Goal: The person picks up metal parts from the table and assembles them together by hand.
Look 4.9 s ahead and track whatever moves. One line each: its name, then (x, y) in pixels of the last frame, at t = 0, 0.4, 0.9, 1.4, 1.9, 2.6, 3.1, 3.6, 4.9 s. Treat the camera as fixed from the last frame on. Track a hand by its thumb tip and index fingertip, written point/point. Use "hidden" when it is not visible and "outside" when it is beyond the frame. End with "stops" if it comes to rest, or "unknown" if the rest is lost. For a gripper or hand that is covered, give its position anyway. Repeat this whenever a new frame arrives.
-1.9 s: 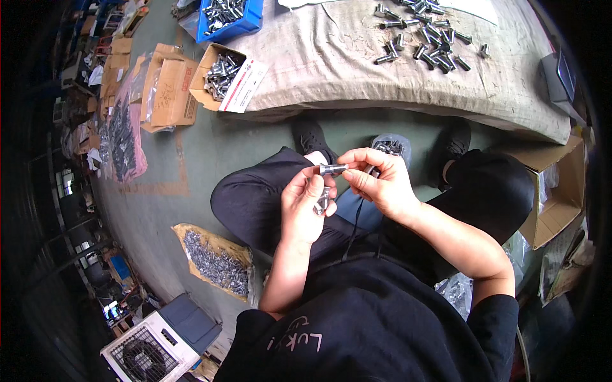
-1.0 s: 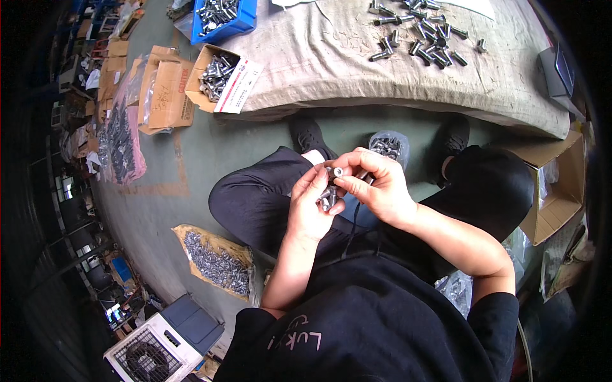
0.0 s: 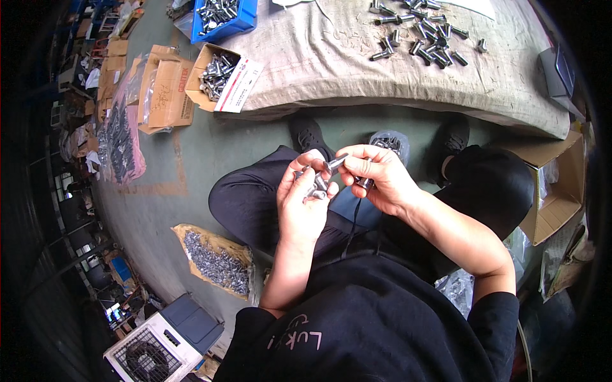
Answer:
handful of steel bolts: (315, 185) (313, 189) (316, 189) (307, 179) (316, 179) (306, 187) (310, 184) (322, 185) (313, 202)
small bunch of steel bolts: (363, 180) (363, 180) (364, 174) (364, 181) (363, 172) (368, 170) (366, 174) (353, 186) (370, 169)
flat-head steel bolt: hidden hidden hidden (315, 172) (333, 161) (333, 166) hidden hidden hidden
left hand: (307, 168)/(313, 157) (318, 176)/(317, 162) (312, 170)/(317, 163) (299, 163)/(297, 156) (310, 163)/(307, 152) (317, 171)/(318, 156) (285, 157)/(314, 149) (294, 163)/(320, 155) (312, 170)/(318, 159)
right hand: (350, 157)/(339, 155) (348, 164)/(339, 155) (341, 181)/(337, 170) (353, 157)/(347, 163) (340, 165)/(338, 167) (344, 173)/(338, 156) (360, 143)/(350, 153) (335, 195)/(335, 179) (367, 145)/(358, 145)

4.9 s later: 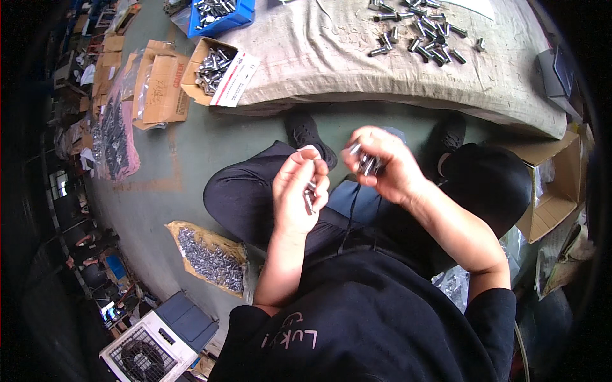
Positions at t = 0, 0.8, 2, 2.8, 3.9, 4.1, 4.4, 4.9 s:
handful of steel bolts: (310, 197) (328, 184) (329, 170) (321, 178) (321, 189) (316, 195) stops
flat-head steel bolt: hidden hidden (323, 126) (328, 171) (330, 179) (333, 178) stops
left hand: (308, 164)/(314, 153) (323, 169)/(334, 169) (321, 162)/(333, 159) (326, 187)/(318, 157) (329, 190)/(318, 166) (338, 197)/(321, 170) (336, 192)/(319, 166) (328, 190)/(317, 169)
right hand: (365, 139)/(355, 139) (368, 143)/(369, 141) (325, 130)/(319, 123) (335, 178)/(328, 160) (339, 187)/(332, 168) (344, 182)/(334, 164) (346, 173)/(336, 160) (342, 179)/(333, 161)

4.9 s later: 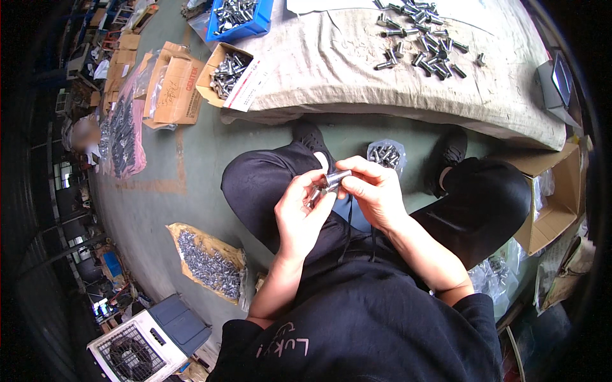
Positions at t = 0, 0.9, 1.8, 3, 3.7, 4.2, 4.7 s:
flat-head steel bolt: hidden (322, 187) (328, 182) (333, 176) (405, 169) hidden hidden
left hand: (331, 192)/(322, 172) (325, 190)/(306, 154) (321, 194)/(316, 171) (322, 180)/(321, 163) (320, 163)/(319, 149) (330, 160)/(330, 149) (395, 76)/(388, 55)
right hand: (345, 181)/(337, 165) (333, 187)/(325, 184) (340, 184)/(331, 172) (341, 183)/(341, 168) (404, 147)/(400, 149) (415, 141)/(416, 129) (450, 100)/(455, 85)

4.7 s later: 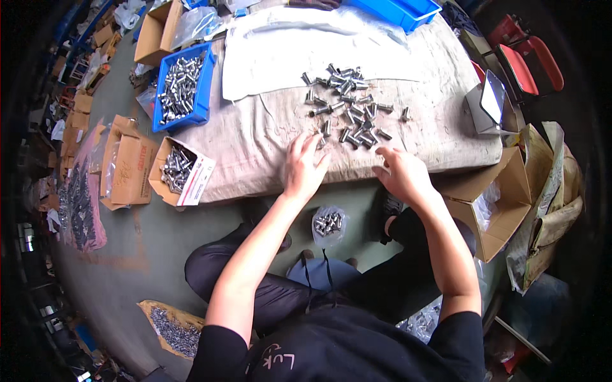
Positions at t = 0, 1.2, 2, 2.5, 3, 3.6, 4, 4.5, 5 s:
handful of shiny steel bolts: hidden hidden hidden (345, 109) (343, 109) (314, 113) (290, 202) (270, 272) (280, 272)
left hand: (326, 155)/(318, 137) (368, 123)/(368, 96) (358, 117)/(358, 101) (358, 116)/(354, 102) (355, 112)/(354, 102) (307, 93)/(319, 95) (275, 180)/(295, 182) (264, 251)/(269, 236) (282, 263)/(276, 243)
right hand: (378, 169)/(382, 152) (358, 208)/(353, 197) (352, 209)/(347, 200) (351, 207)/(348, 199) (346, 206)/(343, 197) (349, 189)/(346, 181) (308, 180)/(301, 182) (281, 254)/(277, 244) (286, 267)/(281, 254)

